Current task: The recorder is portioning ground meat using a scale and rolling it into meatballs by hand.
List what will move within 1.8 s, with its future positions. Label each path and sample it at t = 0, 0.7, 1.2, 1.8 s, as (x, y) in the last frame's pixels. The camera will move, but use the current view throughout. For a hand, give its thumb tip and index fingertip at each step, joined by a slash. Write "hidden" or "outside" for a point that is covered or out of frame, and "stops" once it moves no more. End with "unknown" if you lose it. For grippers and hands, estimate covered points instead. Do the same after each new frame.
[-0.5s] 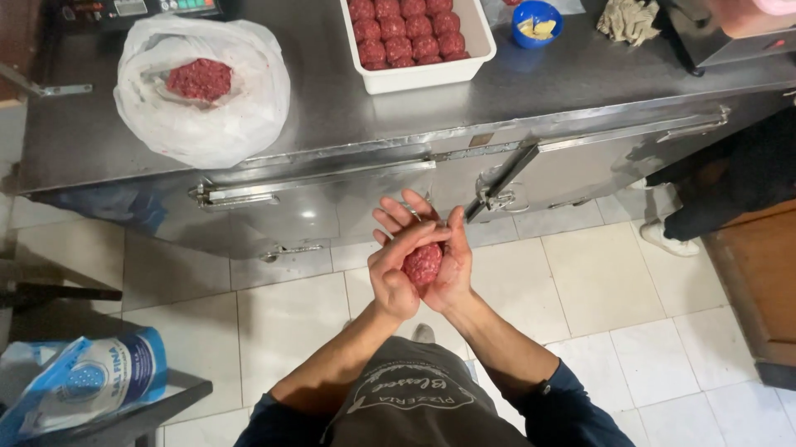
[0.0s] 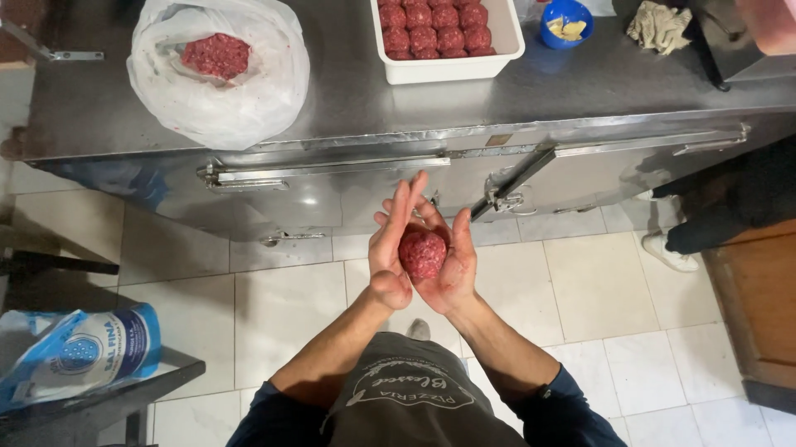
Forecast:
raw ground meat ball: (422, 253) (385, 231) (363, 255) (367, 264)
left hand: (376, 297)/(408, 182) (315, 253)/(338, 165) (298, 220)/(363, 189) (305, 219)/(377, 196)
right hand: (472, 209)/(406, 190) (438, 207)/(394, 183) (398, 278)/(356, 219) (416, 271)/(347, 244)

